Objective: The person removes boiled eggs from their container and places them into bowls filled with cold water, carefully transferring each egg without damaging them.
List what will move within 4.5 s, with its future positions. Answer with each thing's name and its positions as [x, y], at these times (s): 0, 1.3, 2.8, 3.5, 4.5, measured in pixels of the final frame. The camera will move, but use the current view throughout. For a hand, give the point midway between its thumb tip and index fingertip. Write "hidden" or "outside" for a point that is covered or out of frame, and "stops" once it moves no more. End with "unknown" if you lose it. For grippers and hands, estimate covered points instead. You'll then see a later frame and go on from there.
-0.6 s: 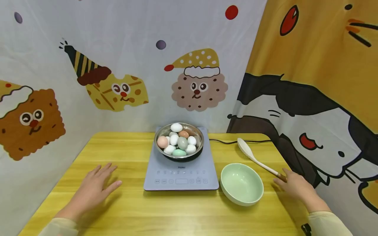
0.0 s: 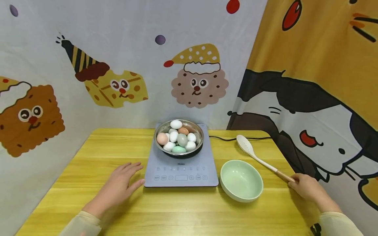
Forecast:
white slotted spoon with wooden handle: hidden [263, 135] [210, 136] [205, 139] [209, 139]
grey-green egg: [182, 140] [182, 140] [172, 147] stops
left hand: [143, 174] [150, 168] stops

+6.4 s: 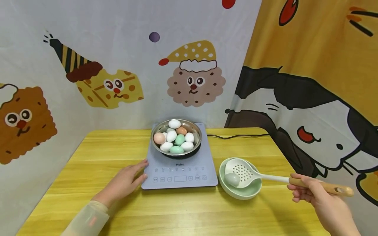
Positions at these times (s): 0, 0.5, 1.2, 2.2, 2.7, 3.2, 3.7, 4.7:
white slotted spoon with wooden handle: [282, 179] [265, 169] [239, 134] [197, 118] [192, 119] [211, 123] [198, 122] [196, 128]
light green bowl: [240, 179] [234, 167] stops
grey-green egg: [232, 179] [226, 169] stops
white egg: [174, 123] [174, 123] [174, 123] [174, 123] [173, 128] [175, 133] [171, 132] [162, 132]
right hand: [296, 176] [280, 174] [256, 148] [206, 125] [202, 121] [223, 119] [208, 120] [211, 121]

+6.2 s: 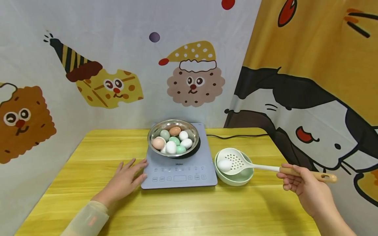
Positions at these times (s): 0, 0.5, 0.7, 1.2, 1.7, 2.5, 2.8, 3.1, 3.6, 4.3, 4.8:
white slotted spoon with wooden handle: [270, 168] [265, 171] [261, 172] [253, 149] [206, 138] [206, 139] [207, 140] [213, 138] [267, 155] [265, 172] [260, 172]
white egg: [224, 165] [226, 169] [228, 173] [230, 170] stops
white egg: [171, 147] [171, 147] [171, 147] [171, 147] [171, 147] [168, 149] [171, 147] [179, 139] [223, 151] [223, 168] [223, 168]
right hand: [289, 165] [278, 172] [274, 177] [269, 158] [220, 142] [222, 137] [225, 133] [234, 133] [286, 152] [281, 172] [274, 180]

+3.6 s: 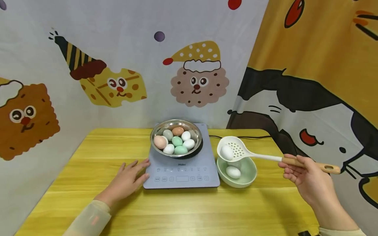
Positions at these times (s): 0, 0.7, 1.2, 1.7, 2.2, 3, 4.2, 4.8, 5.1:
white slotted spoon with wooden handle: [272, 157] [269, 174] [265, 174] [236, 139] [191, 135] [198, 144] [272, 171] [275, 175] [275, 173]
white egg: [227, 152] [227, 170] stops
pale pink egg: [159, 142] [159, 142] [159, 142] [159, 142] [159, 142] [167, 132] [227, 153] [234, 159] [232, 157]
right hand: [291, 154] [286, 174] [279, 182] [253, 142] [203, 138] [213, 140] [290, 170] [289, 177] [289, 177]

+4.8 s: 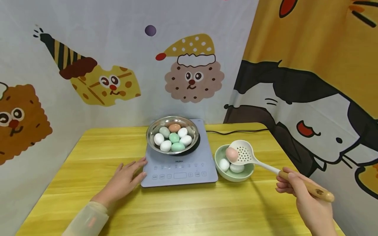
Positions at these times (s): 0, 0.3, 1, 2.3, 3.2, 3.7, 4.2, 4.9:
white slotted spoon with wooden handle: [273, 169] [272, 167] [236, 141] [177, 135] [187, 134] [192, 135] [239, 142] [278, 171]
pale pink egg: [232, 154] [229, 153] [222, 159] stops
white egg: [159, 139] [159, 139] [159, 139] [159, 139] [155, 137] [157, 133] [195, 136] [231, 153]
right hand: [286, 171] [286, 170] [253, 154] [181, 144] [197, 131] [207, 130] [257, 140] [299, 171]

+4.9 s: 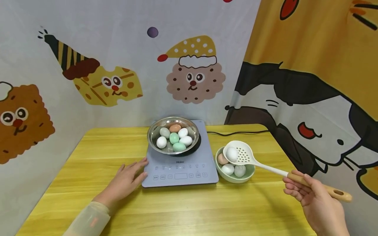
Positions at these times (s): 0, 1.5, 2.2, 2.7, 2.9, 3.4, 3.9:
white slotted spoon with wooden handle: [279, 172] [234, 145] [183, 140] [188, 144] [193, 144] [195, 144] [220, 143]
white egg: [232, 154] [234, 162] stops
white egg: [161, 142] [161, 142] [161, 142] [160, 144] [159, 143] [157, 137] [178, 133]
right hand: [299, 172] [250, 152] [189, 152] [198, 147] [204, 142] [210, 141] [238, 142]

